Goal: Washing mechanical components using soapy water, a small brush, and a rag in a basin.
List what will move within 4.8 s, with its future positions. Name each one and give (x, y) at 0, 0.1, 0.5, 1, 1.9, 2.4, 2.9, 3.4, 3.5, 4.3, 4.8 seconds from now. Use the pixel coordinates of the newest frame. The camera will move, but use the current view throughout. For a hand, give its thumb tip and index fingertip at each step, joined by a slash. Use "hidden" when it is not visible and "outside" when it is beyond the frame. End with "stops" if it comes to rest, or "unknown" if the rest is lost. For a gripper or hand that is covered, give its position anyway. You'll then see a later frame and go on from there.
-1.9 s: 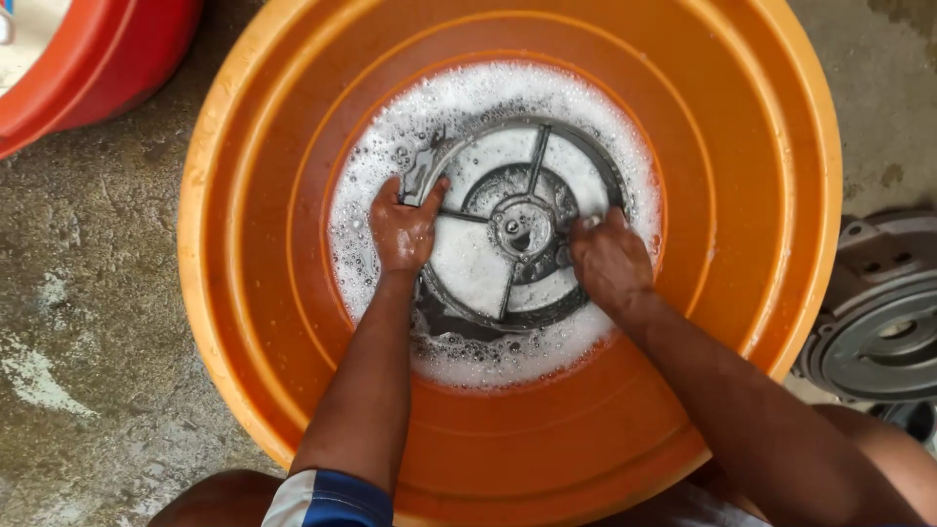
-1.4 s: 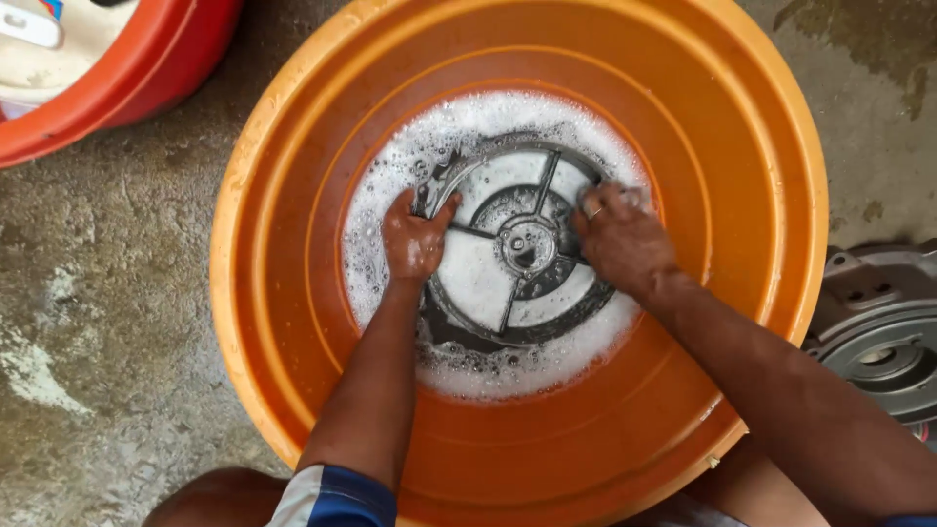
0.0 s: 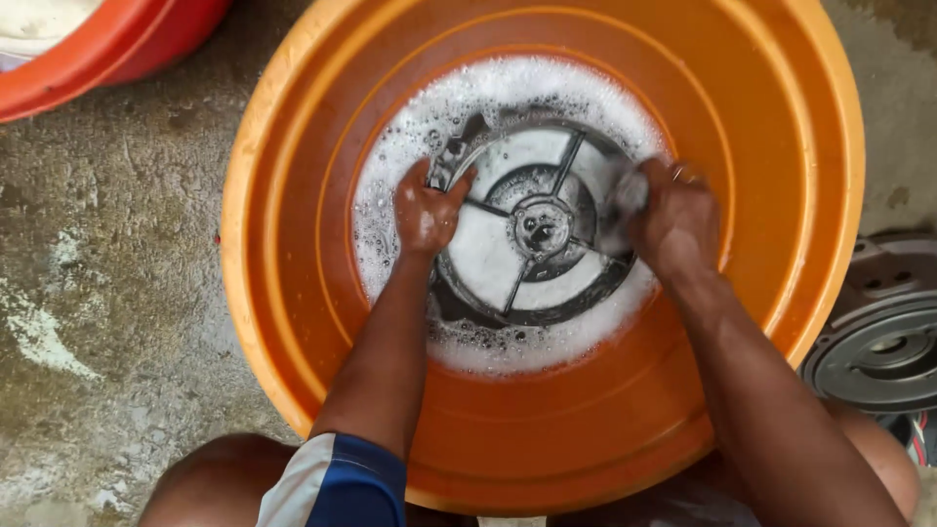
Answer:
round metal cover with four ribs: (540, 227) (534, 234) (539, 221) (538, 209) (508, 238) (497, 216) (505, 221) (506, 219) (501, 222) (507, 217) (509, 224)
small grey rag: (627, 195) (600, 164) (634, 174) (610, 193) (525, 138) (525, 134) (492, 103) (436, 173) (399, 193) (492, 143) (469, 181)
left hand: (458, 177)/(442, 188) (444, 179)/(434, 174) (465, 169)/(439, 182) (456, 175)/(433, 184) (419, 206)/(407, 200) (412, 187)/(384, 185) (424, 203)/(392, 189) (422, 202)/(392, 190) (420, 200)/(394, 187) (429, 190)/(407, 200) (433, 196)/(414, 189)
right hand: (617, 210)/(639, 194) (587, 180)/(618, 147) (622, 188)/(630, 181) (620, 197)/(631, 189) (503, 150)/(507, 133) (524, 127)/(534, 103) (484, 135)/(486, 116) (447, 180)/(454, 154) (455, 188)/(453, 162) (491, 175)/(482, 168) (492, 192)/(478, 158)

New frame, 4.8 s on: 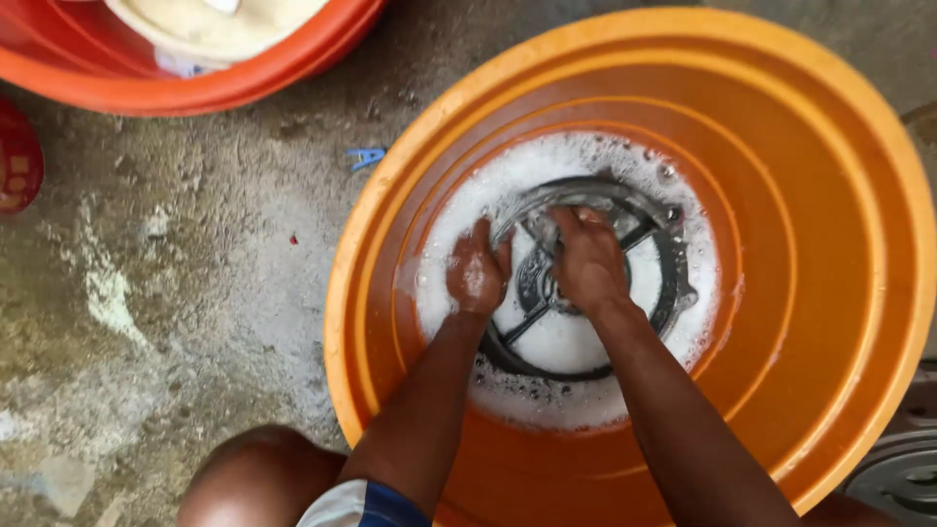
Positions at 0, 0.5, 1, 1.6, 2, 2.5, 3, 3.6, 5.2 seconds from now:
round metal cover with four ribs: (577, 278) (577, 281) (576, 280) (584, 284) (578, 289) (577, 276) (580, 269) (551, 276) (539, 283)
small grey rag: (546, 228) (580, 222) (660, 224) (629, 168) (691, 239) (682, 232) (647, 169) (586, 233) (565, 215)
left hand: (507, 236)/(490, 225) (507, 238)/(487, 225) (509, 231)/(487, 229) (515, 235)/(489, 228) (510, 235)/(490, 223) (510, 234)/(488, 227) (510, 236)/(483, 224) (478, 285)/(430, 270) (473, 216)/(467, 237)
right hand: (566, 244)/(560, 208) (594, 243)/(587, 235) (678, 252)/(675, 214) (612, 196)/(630, 175) (666, 249)/(682, 243) (663, 249)/(675, 251) (633, 199)/(644, 187) (557, 242)/(579, 228) (552, 246)/(549, 230)

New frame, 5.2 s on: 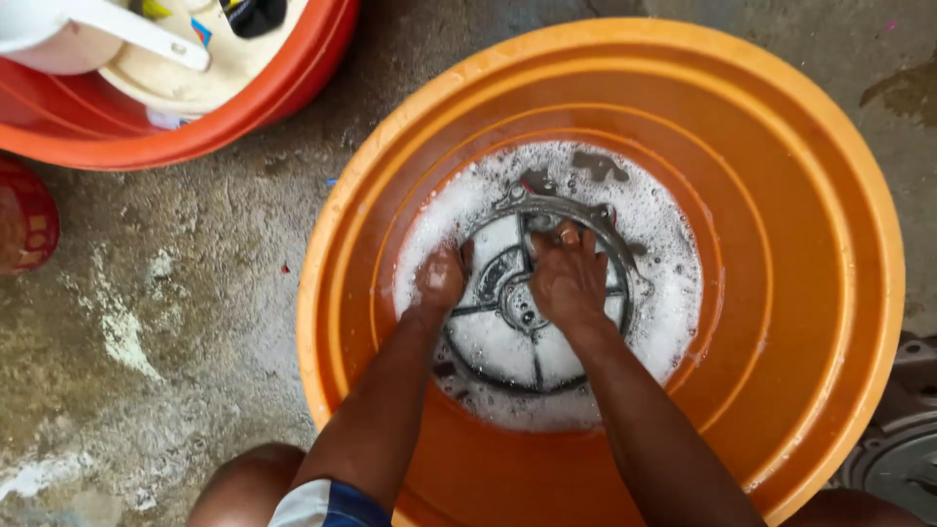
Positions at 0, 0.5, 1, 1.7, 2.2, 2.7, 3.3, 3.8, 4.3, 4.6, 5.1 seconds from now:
round metal cover with four ribs: (531, 297) (528, 298) (539, 307) (527, 298) (531, 288) (520, 283) (526, 269) (529, 252) (542, 301) (533, 296) (534, 295)
small grey rag: (548, 228) (531, 234) (549, 236) (544, 236) (529, 240) (529, 230) (533, 220) (534, 216) (557, 257) (591, 272) (570, 241)
left hand: (461, 235)/(458, 257) (467, 251)/(484, 241) (474, 253)/(469, 264) (455, 247)/(451, 232) (463, 238)/(450, 218) (457, 239)/(448, 230) (465, 233)/(454, 216) (470, 234)/(459, 217) (479, 224)/(477, 209) (477, 230)/(465, 217) (481, 226)/(464, 229)
right hand: (537, 260)/(533, 244) (536, 246)/(536, 225) (540, 249)/(545, 234) (539, 262)/(551, 236) (502, 252)/(539, 224) (507, 253)/(528, 234) (508, 247)/(534, 227) (518, 239)/(537, 218) (536, 268)/(556, 242) (581, 299)/(572, 265) (583, 274)/(571, 248)

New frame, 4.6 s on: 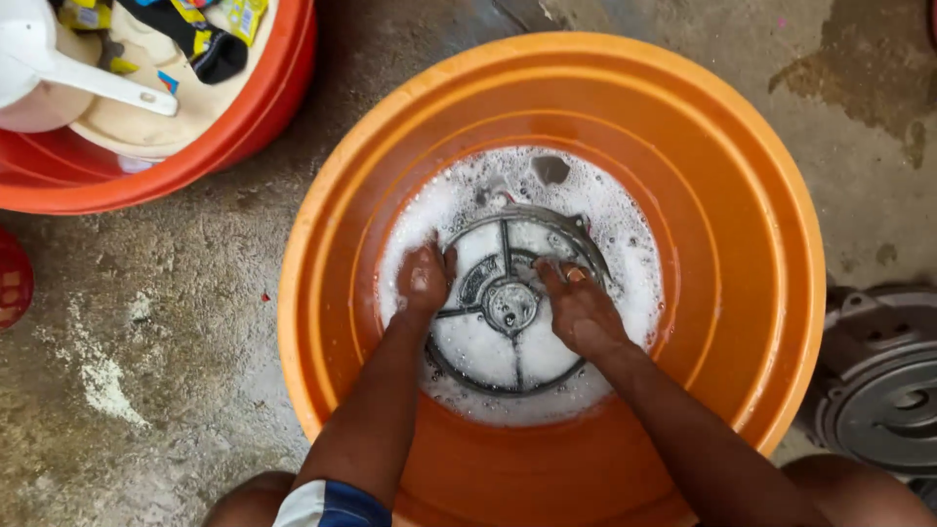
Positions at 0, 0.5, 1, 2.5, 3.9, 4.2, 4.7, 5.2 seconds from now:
small grey rag: (556, 269) (534, 245) (562, 211) (513, 190) (604, 232) (609, 281) (575, 219) (573, 224)
left hand: (451, 250)/(438, 240) (452, 243)/(438, 249) (452, 250)/(441, 243) (454, 251)/(442, 245) (465, 252)/(451, 242) (465, 250)/(458, 238) (435, 281)/(420, 277) (437, 270)/(424, 278)
right hand: (551, 295)/(538, 266) (550, 273)/(536, 252) (564, 236)/(567, 221) (501, 216)/(509, 198) (583, 250)/(603, 253) (601, 281)/(628, 274) (564, 232)/(579, 216) (570, 263)/(574, 248)

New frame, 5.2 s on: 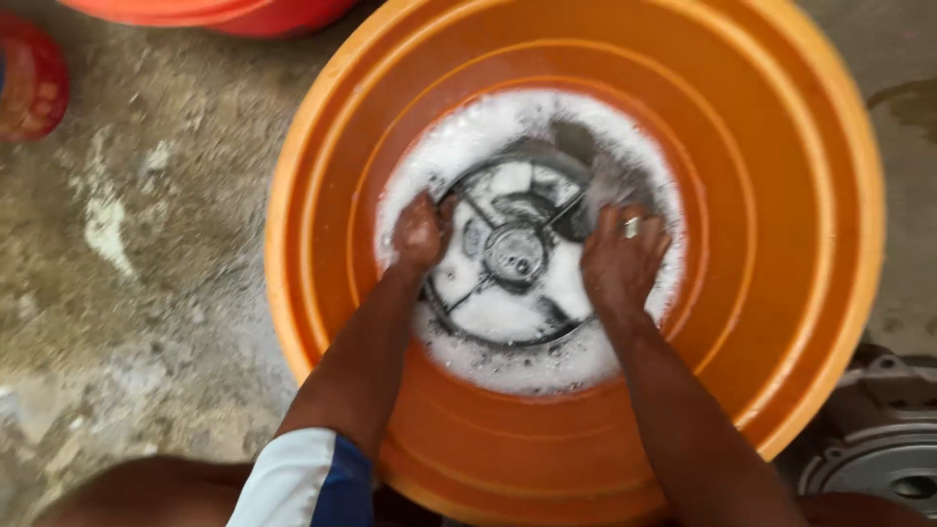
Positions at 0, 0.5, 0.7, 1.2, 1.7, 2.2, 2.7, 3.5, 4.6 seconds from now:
round metal cover with four ribs: (515, 252) (522, 245) (525, 244) (533, 246) (536, 251) (540, 253) (534, 243) stops
small grey rag: (612, 187) (572, 233) (568, 228) (531, 192) (510, 212) (506, 211) (508, 196) (530, 205) (484, 224)
left hand: (452, 199)/(436, 204) (456, 204)/(445, 201) (459, 203)/(449, 201) (469, 205)/(453, 201) (467, 201)/(460, 201) (468, 195)/(461, 191) (464, 192)/(456, 198) (446, 188)/(455, 204) (463, 201)/(452, 195)
right hand: (594, 230)/(604, 213) (542, 275)/(571, 233) (543, 244)/(568, 225) (545, 202)/(544, 189) (535, 215)/(514, 209) (529, 218)/(512, 204) (531, 203)/(527, 207) (536, 221)/(525, 217) (507, 234)/(492, 237)

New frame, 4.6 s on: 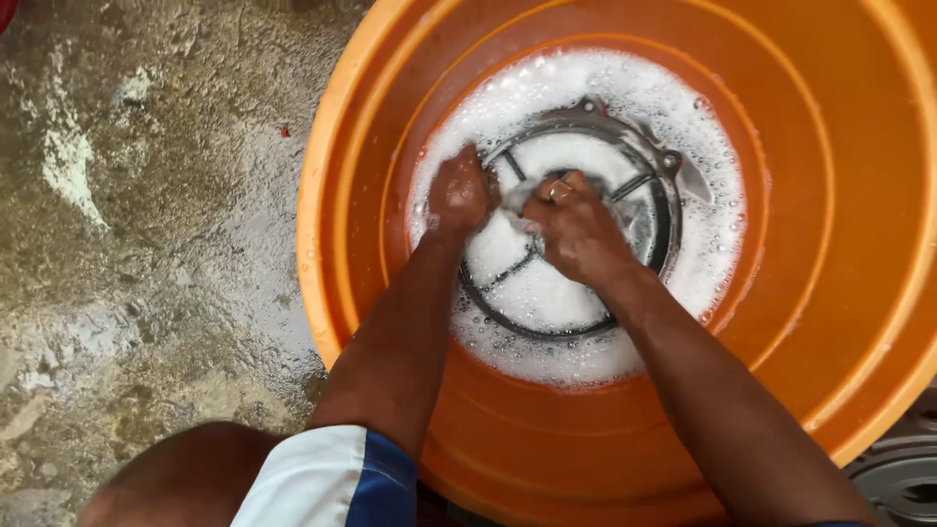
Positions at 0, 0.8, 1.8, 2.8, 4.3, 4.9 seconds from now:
round metal cover with four ribs: (562, 227) (558, 225) (559, 231) (561, 223) (553, 216) (553, 208)
small grey rag: (521, 203) (578, 178) (596, 243) (619, 217) (645, 204) (631, 130)
left hand: (490, 177)/(477, 169) (469, 147)/(478, 161) (484, 175)/(470, 172) (489, 170)/(474, 160) (479, 161)/(465, 153) (476, 197)/(457, 176)
right hand: (545, 216)/(528, 217) (585, 209)/(601, 206) (598, 238)/(590, 226) (608, 231)/(614, 222) (651, 216)/(647, 202) (639, 144)/(632, 138)

